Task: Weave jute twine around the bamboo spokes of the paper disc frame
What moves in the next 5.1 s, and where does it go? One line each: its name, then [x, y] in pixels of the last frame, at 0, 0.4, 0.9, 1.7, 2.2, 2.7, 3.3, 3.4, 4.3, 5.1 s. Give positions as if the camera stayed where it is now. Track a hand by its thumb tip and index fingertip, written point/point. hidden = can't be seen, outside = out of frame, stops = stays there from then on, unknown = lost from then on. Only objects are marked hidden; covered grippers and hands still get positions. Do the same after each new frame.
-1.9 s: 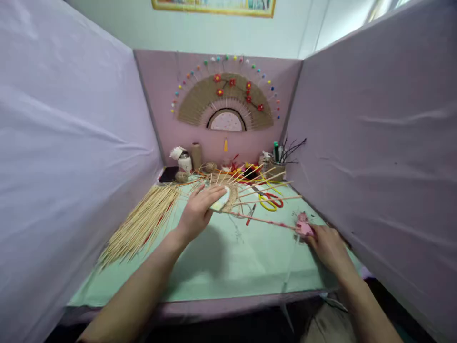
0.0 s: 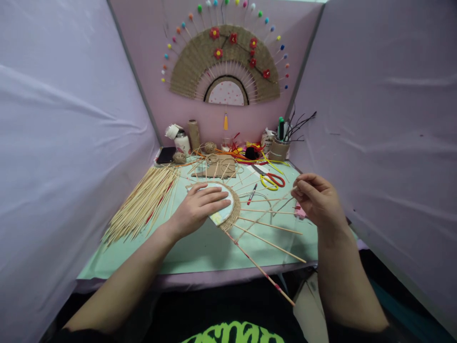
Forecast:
paper disc frame with bamboo spokes: [228, 199] [232, 203] [230, 202] [225, 195] [225, 195] [225, 196] [226, 197] [226, 197] [218, 197] [221, 203]
pink hot glue gun: [301, 212] [301, 212] [301, 212] [301, 212] [301, 212] [301, 212] [301, 212] [301, 212] [306, 209] [282, 217]
jute twine strand: [275, 209] [274, 201] [268, 203] [261, 201] [260, 201] [260, 201] [261, 202] [262, 202] [250, 201] [250, 201]
left hand: [215, 206]/[231, 203] [218, 212]/[235, 210] [215, 209]/[233, 207] [207, 201]/[227, 195] [209, 201]/[227, 196] [209, 202]/[227, 197] [210, 204]/[228, 199] [210, 204]/[228, 199] [204, 204]/[218, 197] [212, 210]/[224, 204]
right hand: [297, 183]/[299, 180] [282, 178]/[283, 177] [272, 181]/[273, 181] [247, 209]/[245, 214] [245, 213]/[249, 219] [246, 212]/[249, 217] [248, 213]/[250, 223] [247, 214]/[247, 221] [307, 213]/[308, 210] [288, 224]/[283, 235]

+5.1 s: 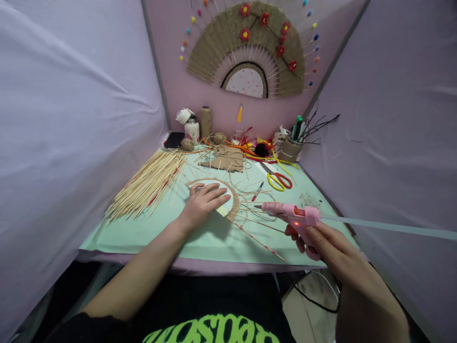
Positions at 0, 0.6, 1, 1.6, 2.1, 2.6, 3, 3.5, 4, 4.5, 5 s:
pink hot glue gun: [296, 218] [279, 216] [287, 217] [286, 216] [286, 216] [285, 216] [285, 216] [286, 216] [312, 202] [312, 211] [309, 206]
jute twine strand: [262, 214] [262, 214] [262, 214] [262, 214] [262, 214] [262, 214] [262, 214] [262, 214] [262, 214] [262, 214] [253, 210]
right hand: [301, 226]/[290, 236] [283, 221]/[276, 231] [292, 222]/[286, 236] [291, 221]/[291, 238] [290, 221]/[290, 237] [290, 221]/[289, 238] [289, 221]/[289, 237] [290, 221]/[288, 237] [315, 210]/[308, 220] [312, 214]/[314, 211] [258, 206]/[247, 207]

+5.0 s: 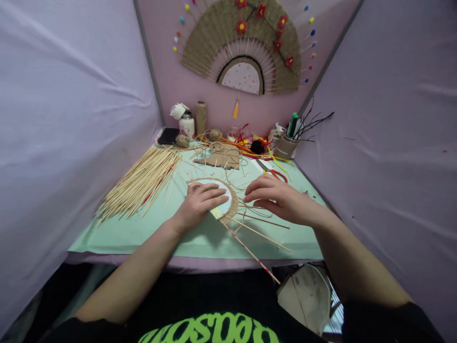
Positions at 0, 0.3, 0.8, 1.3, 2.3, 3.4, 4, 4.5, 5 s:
jute twine strand: [250, 207] [246, 212] [247, 213] [247, 214] [262, 202] [255, 200] [252, 206] stops
right hand: [255, 203]/[244, 204] [247, 211]/[245, 216] [250, 209]/[249, 217] [250, 211]/[249, 218] [280, 192]/[271, 190] [246, 215]/[244, 208] [245, 217]/[247, 217] stops

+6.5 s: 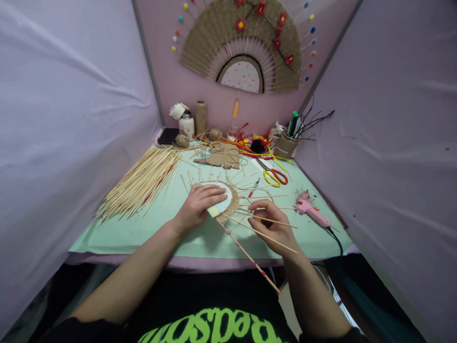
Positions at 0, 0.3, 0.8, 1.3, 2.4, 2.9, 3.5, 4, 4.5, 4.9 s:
paper disc frame with bamboo spokes: [228, 194] [226, 192] [225, 191] [227, 193] [222, 187] [228, 193] [223, 189] [202, 159] [206, 151] [215, 156]
jute twine strand: [253, 205] [257, 200] [259, 204] [250, 207] [269, 203] [260, 195] [250, 195] [225, 209] stops
left hand: [215, 203]/[228, 197] [214, 202]/[226, 194] [212, 202]/[225, 193] [214, 204]/[227, 197] [205, 196]/[221, 188] [215, 205]/[228, 198] [215, 206]/[222, 191] [210, 163]/[209, 147] [212, 158]/[209, 141] [213, 172]/[213, 156]
right hand: [248, 217]/[249, 211] [257, 221]/[257, 200] [260, 212]/[258, 208] [239, 210]/[236, 212] [295, 209]/[294, 217] [266, 183]/[266, 188] [255, 194]/[253, 198] [253, 205]/[247, 196] [304, 205]/[303, 204] [304, 209]/[305, 205]

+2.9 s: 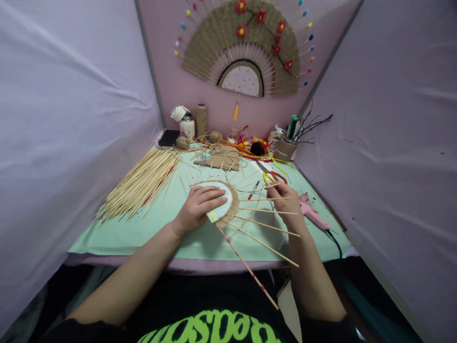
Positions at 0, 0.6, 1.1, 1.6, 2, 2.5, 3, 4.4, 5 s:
paper disc frame with bamboo spokes: [228, 195] [223, 191] [203, 161] [207, 153] [216, 158] [217, 165] [219, 168] stops
pink hot glue gun: [312, 214] [312, 214] [312, 214] [303, 208] [303, 208] [316, 190] [280, 196] [272, 199] [272, 199]
jute twine strand: [259, 197] [250, 197] [225, 212] stops
left hand: [215, 207]/[228, 199] [215, 207]/[222, 193] [211, 165]/[210, 150] [212, 160]/[210, 144] [213, 174]/[214, 159] [210, 179]/[216, 165] [212, 182]/[218, 167] stops
right hand: [266, 185]/[266, 190] [255, 196]/[253, 200] [253, 207]/[247, 198] [303, 207]/[302, 206] [304, 211]/[305, 208] [315, 195]/[293, 186] [279, 201]/[264, 195] [266, 210]/[259, 203] [266, 210]/[258, 205]

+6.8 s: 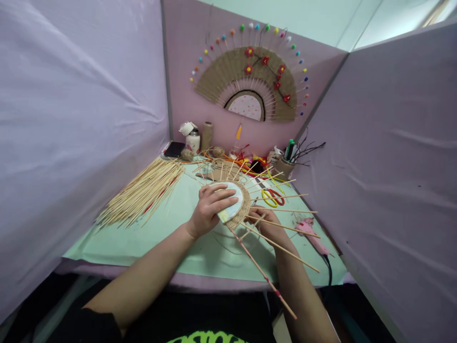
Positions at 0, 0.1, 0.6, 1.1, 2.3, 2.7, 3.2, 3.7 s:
jute twine strand: [249, 225] [251, 223] [256, 217] [258, 218] [261, 214] [261, 213] [260, 211] [254, 206]
left hand: [227, 206]/[239, 199] [226, 207]/[239, 200] [225, 205]/[237, 199] [225, 206]/[238, 200] [227, 211]/[239, 205] [226, 210]/[239, 204] [219, 203]/[233, 195] [218, 202]/[232, 195]
right hand: [247, 210]/[243, 215] [253, 208]/[248, 211] [263, 205]/[265, 213] [266, 198]/[270, 205] [262, 192]/[265, 194] [266, 191]/[267, 192] [279, 192]/[279, 191] [256, 204]/[255, 207]

